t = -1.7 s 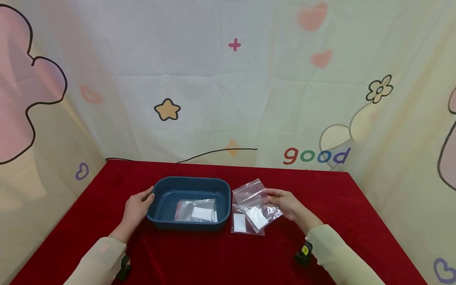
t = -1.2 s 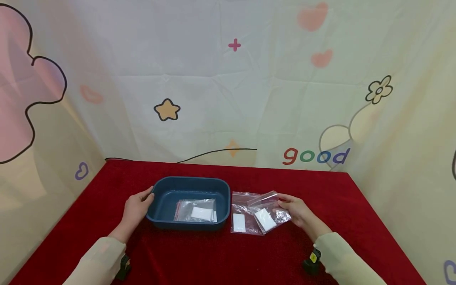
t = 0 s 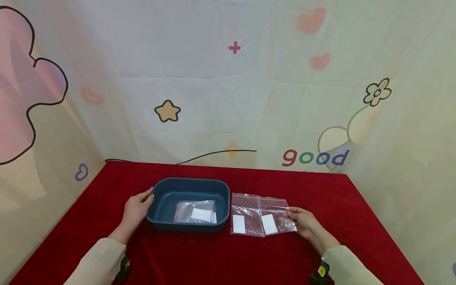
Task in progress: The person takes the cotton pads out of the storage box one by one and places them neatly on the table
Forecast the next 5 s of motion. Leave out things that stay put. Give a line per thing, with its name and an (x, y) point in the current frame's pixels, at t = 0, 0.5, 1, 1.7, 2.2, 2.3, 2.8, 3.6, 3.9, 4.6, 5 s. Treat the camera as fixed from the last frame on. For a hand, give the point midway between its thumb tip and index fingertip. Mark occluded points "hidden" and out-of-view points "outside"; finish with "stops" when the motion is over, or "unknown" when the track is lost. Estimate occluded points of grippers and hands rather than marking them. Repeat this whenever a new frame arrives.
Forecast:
right hand: (283, 206) (287, 208) (287, 209) (289, 207) (290, 208) (290, 208) (290, 208) (291, 201) (285, 193) (271, 182) (257, 175)

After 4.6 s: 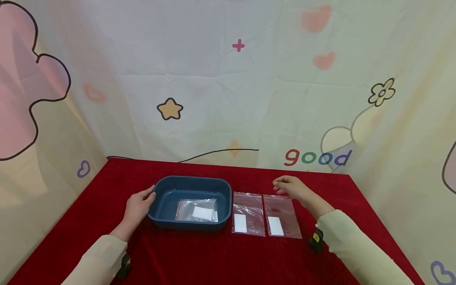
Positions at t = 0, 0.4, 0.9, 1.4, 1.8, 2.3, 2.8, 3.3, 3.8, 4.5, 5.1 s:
right hand: (273, 182) (259, 174) (240, 170) (224, 173) (213, 175) (205, 179) (201, 186) (202, 192) (200, 195) (202, 197) (203, 189)

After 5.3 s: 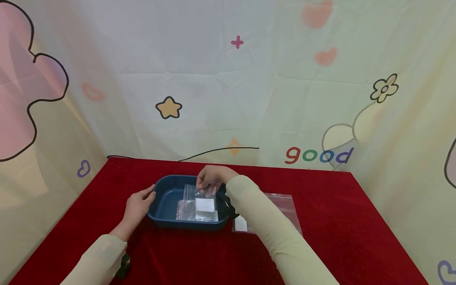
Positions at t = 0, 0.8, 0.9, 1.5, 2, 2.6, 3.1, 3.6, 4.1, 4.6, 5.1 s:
small clear zip bag with cotton pad: (200, 199) (202, 195) (202, 194) (207, 191) (213, 192) (227, 197) (238, 199) (253, 201) (272, 202) (284, 204) (296, 208)
right hand: (204, 186) (206, 183) (207, 182) (214, 179) (222, 181) (236, 185) (246, 189) (260, 191) (276, 193) (287, 195) (298, 198)

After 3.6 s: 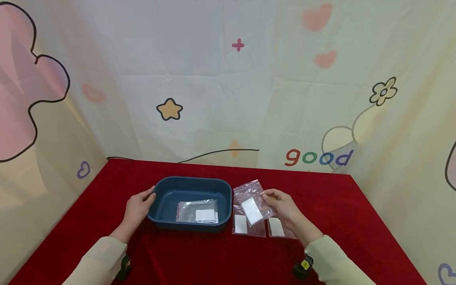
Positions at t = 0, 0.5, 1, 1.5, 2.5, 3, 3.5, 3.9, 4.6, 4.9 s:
small clear zip bag with cotton pad: (254, 203) (273, 203) (285, 206) (296, 210) (313, 214) stops
right hand: (260, 192) (276, 194) (287, 196) (298, 200) (315, 204) (315, 205) (318, 207) stops

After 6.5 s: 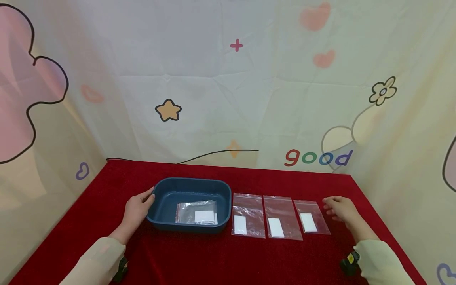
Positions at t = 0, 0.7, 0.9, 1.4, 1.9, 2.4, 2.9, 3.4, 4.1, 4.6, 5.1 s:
right hand: (320, 196) (299, 186) (293, 183) (277, 179) (261, 177) (245, 177) (230, 178) (218, 181) (205, 187) (201, 188) (199, 191)

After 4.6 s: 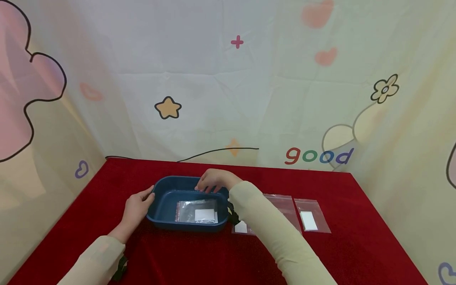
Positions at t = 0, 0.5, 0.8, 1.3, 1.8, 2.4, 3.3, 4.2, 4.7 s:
clear zip bag with cotton pad: (197, 211) (197, 211) (197, 211) (196, 212) (196, 211) (195, 208) (192, 198) (197, 196) (207, 203)
right hand: (201, 187) (199, 190) (199, 194) (200, 197) (202, 199) (201, 195) (201, 184) (209, 185) (218, 193)

